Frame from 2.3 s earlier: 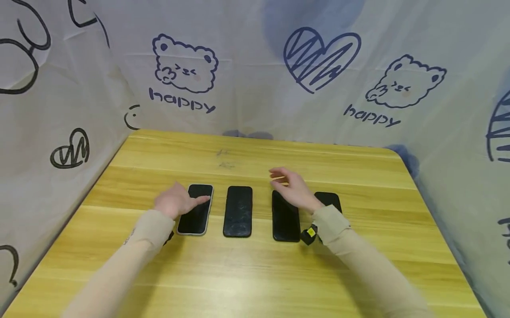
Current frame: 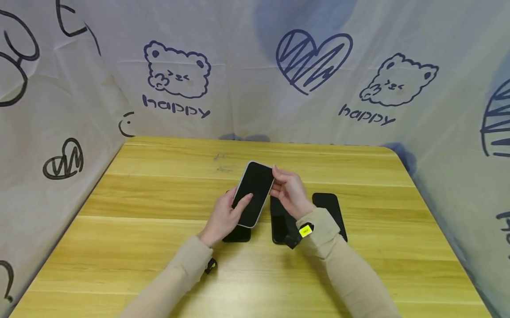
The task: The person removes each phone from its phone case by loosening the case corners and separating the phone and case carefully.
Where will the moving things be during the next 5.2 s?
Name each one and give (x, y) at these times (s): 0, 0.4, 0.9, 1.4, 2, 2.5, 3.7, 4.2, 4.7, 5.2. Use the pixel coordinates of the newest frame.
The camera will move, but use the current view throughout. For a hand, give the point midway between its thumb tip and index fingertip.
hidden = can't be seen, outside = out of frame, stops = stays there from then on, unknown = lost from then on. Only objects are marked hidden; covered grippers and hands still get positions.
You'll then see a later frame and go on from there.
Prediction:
black smartphone with blue edges: (253, 194) (252, 196) (253, 197) (261, 196) (261, 192) (237, 160) (246, 169) (249, 170) stops
light blue phone case: (253, 195) (252, 197) (253, 198) (260, 196) (260, 192) (237, 161) (246, 169) (249, 170) (246, 172) (247, 174)
left hand: (250, 193) (249, 194) (249, 195) (259, 195) (260, 195) (242, 164) (245, 169) (246, 170) stops
right hand: (268, 169) (269, 170) (269, 171) (271, 168) (269, 164) (263, 179) (273, 171) (273, 176) (272, 177) (268, 181)

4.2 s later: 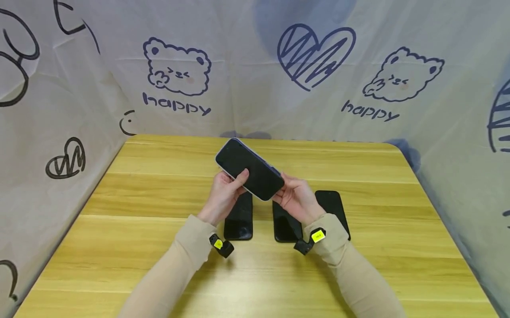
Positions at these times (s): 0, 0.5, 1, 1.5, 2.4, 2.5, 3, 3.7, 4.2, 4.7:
black smartphone with blue edges: (250, 169) (249, 170) (249, 172) (251, 175) (250, 170) (251, 171) (254, 174) (277, 166) (284, 168) (290, 169)
light blue phone case: (250, 169) (248, 171) (248, 173) (249, 177) (248, 172) (249, 172) (252, 175) (225, 178) (201, 198) (196, 208)
left hand: (248, 169) (249, 168) (250, 170) (250, 171) (248, 166) (249, 166) (251, 168) (219, 170) (198, 189) (192, 199)
right hand: (275, 174) (274, 176) (270, 179) (266, 185) (263, 180) (263, 179) (261, 180) (279, 172) (285, 175) (290, 174)

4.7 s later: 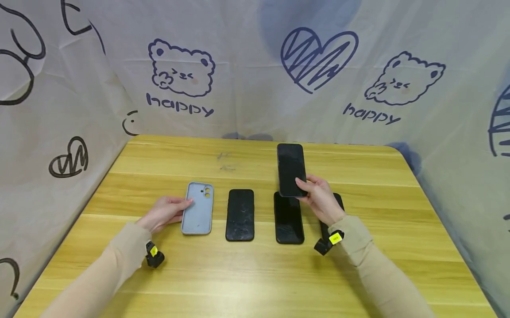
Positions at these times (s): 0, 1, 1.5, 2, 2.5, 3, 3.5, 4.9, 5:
black smartphone with blue edges: (292, 170) (326, 163) (340, 167) stops
black smartphone with smudged screen: (240, 215) (240, 215) (240, 215) (240, 215) (240, 215) (240, 215) (246, 215) (260, 190) (260, 189)
black phone case: (240, 216) (240, 216) (240, 216) (240, 216) (240, 216) (240, 216) (246, 216) (260, 191) (260, 190)
left hand: (194, 199) (191, 205) (191, 206) (192, 197) (210, 190) (239, 200) (246, 215) (256, 186) (257, 185)
right hand: (292, 175) (322, 166) (339, 169) (343, 169) (344, 165) (296, 169) (280, 179) (269, 166) (270, 167)

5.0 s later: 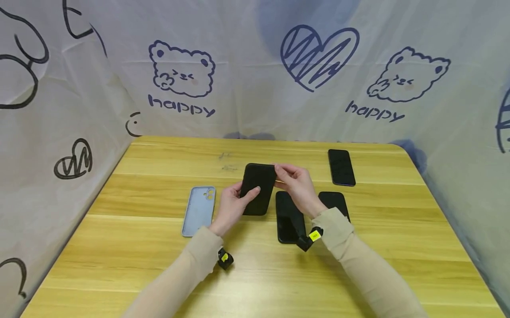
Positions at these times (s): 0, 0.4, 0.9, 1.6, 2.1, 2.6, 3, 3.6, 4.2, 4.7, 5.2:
black smartphone with smudged screen: (258, 189) (262, 192) (264, 189) (265, 188) (265, 191) (267, 191) (269, 194) (269, 193) (252, 164) (255, 170) (255, 171)
black phone case: (258, 190) (262, 193) (264, 190) (265, 189) (265, 191) (267, 191) (269, 194) (269, 193) (252, 164) (255, 170) (255, 171)
left hand: (258, 185) (263, 189) (265, 195) (264, 196) (263, 199) (265, 198) (267, 202) (265, 196) (254, 172) stops
right hand: (270, 167) (272, 168) (275, 165) (278, 165) (278, 165) (279, 165) (277, 172) (278, 163) (277, 173) (279, 176) (280, 177)

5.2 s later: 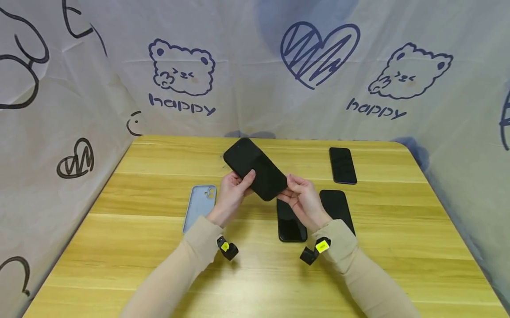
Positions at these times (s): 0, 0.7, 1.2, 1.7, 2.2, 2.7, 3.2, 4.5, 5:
black smartphone with smudged screen: (255, 169) (258, 171) (254, 170) (254, 169) (254, 169) (262, 172) (269, 175) (295, 172) (292, 174)
black phone case: (255, 169) (260, 171) (255, 171) (254, 169) (252, 170) (247, 168) (249, 167) (244, 210) (239, 210)
left hand: (255, 170) (258, 171) (255, 171) (255, 170) (254, 170) (259, 172) (262, 174) (238, 202) (231, 203)
right hand: (280, 175) (278, 178) (281, 172) (279, 174) (277, 176) (270, 174) (270, 176) (299, 179) (295, 180)

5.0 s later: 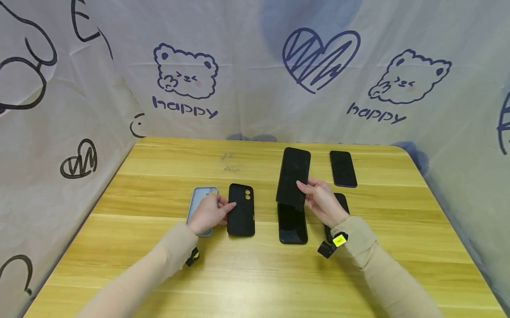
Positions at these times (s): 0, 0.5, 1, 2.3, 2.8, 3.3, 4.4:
black smartphone with smudged screen: (293, 177) (291, 179) (291, 179) (310, 164) (308, 168) (306, 166) (305, 164)
left hand: (232, 204) (232, 210) (232, 211) (254, 202) (259, 202) (262, 203) (266, 203)
right hand: (296, 182) (291, 181) (294, 180) (312, 166) (305, 169) (307, 165) (311, 164)

